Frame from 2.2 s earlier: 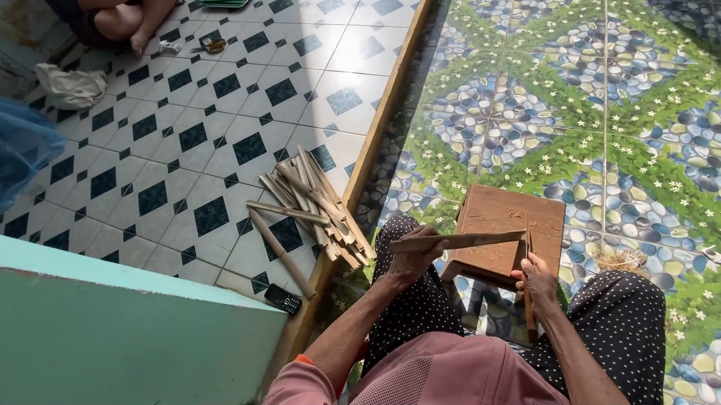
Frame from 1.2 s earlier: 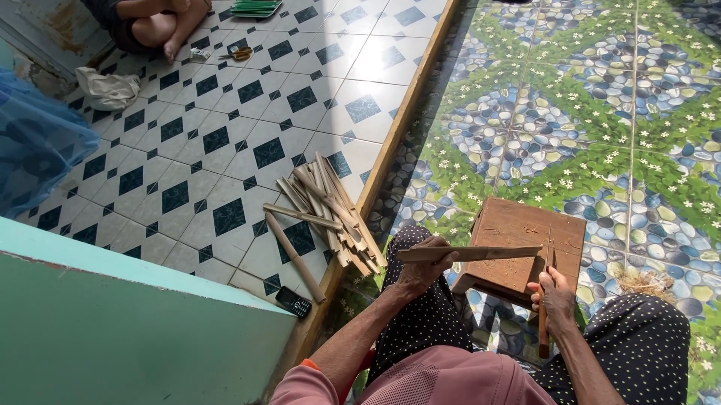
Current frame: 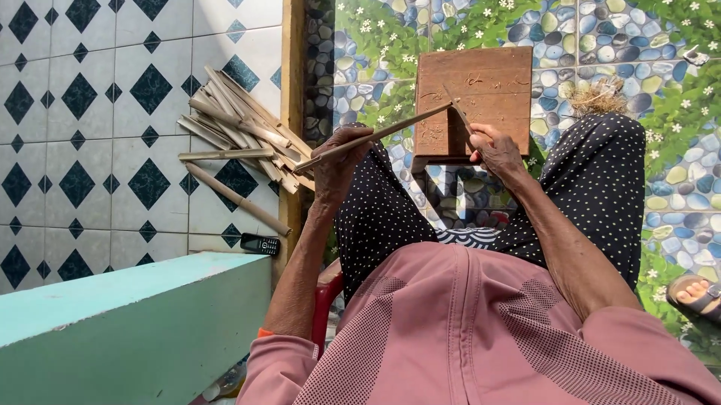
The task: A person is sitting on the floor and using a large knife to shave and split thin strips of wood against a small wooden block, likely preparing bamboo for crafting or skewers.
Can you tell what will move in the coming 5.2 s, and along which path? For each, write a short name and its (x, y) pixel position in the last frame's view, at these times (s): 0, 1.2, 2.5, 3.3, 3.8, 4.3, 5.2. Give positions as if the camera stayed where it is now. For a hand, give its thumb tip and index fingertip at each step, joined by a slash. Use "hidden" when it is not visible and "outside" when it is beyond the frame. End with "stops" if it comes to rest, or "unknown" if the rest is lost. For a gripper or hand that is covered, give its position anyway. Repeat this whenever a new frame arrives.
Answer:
large knife with wooden handle: (471, 137) (455, 138) (435, 132) (485, 167) (487, 165) (487, 166) (478, 149)
left hand: (374, 142)/(373, 131) (370, 142)/(370, 135) (362, 134)/(362, 127) (362, 140)/(360, 135) (360, 141)/(360, 137) (360, 141)/(361, 138) (367, 143)/(368, 136)
right hand: (470, 135)/(469, 127) (453, 138)/(452, 124) (434, 137)/(430, 123) (475, 135)/(477, 121) (475, 136)/(477, 123) (474, 136)/(477, 124) (465, 137)/(472, 117)

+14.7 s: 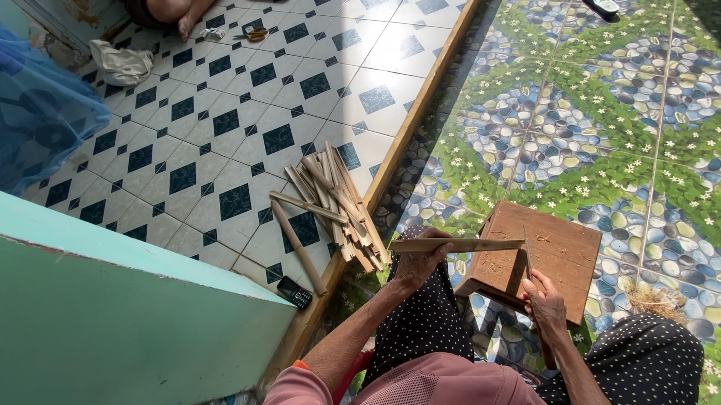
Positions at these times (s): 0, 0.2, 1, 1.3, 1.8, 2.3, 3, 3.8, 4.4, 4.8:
flat bamboo strip: (457, 245) (458, 245) (457, 245) (458, 244) (458, 247) (459, 246) (472, 257) (631, 229) (539, 234) (595, 258)
large knife with wooden handle: (533, 295) (534, 295) (533, 294) (532, 294) (534, 296) (533, 295) (524, 269) (626, 273) (657, 278) (565, 353)
left hand: (450, 244)/(452, 239) (451, 244)/(452, 240) (451, 244)/(452, 240) (451, 244)/(452, 240) (453, 247)/(455, 240) (453, 246)/(455, 241) (488, 264)/(488, 261) (511, 295)/(526, 281) (484, 300)/(494, 290) (484, 308)/(481, 317)
right hand: (527, 281)/(531, 270) (527, 281)/(532, 269) (527, 281)/(531, 270) (526, 281)/(531, 270) (527, 280)/(533, 269) (527, 279)/(532, 269) (503, 272)/(505, 264) (599, 251)/(582, 250) (640, 288)/(632, 260) (550, 324)/(535, 322)

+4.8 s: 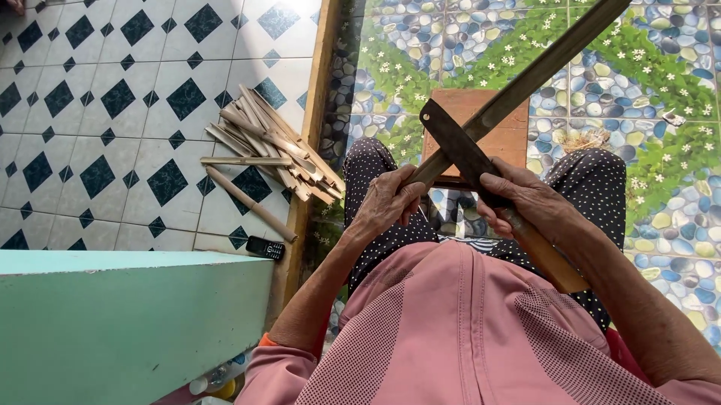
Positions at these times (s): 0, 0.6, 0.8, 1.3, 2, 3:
flat bamboo strip: (509, 99) (515, 101) (512, 100) (511, 109) (462, 141) (442, 124)
large knife with wooden handle: (499, 195) (504, 185) (498, 182) (519, 170) (558, 182) (525, 203)
left hand: (425, 185)/(425, 194) (419, 181)/(417, 187) (415, 181)/(413, 184) (411, 180)/(407, 178) (398, 193)/(394, 193) (405, 200)/(398, 179)
right hand: (482, 174)/(470, 179) (489, 166)/(479, 174) (484, 162)/(473, 163) (507, 148)/(494, 152) (551, 153)/(541, 157) (517, 174)/(517, 177)

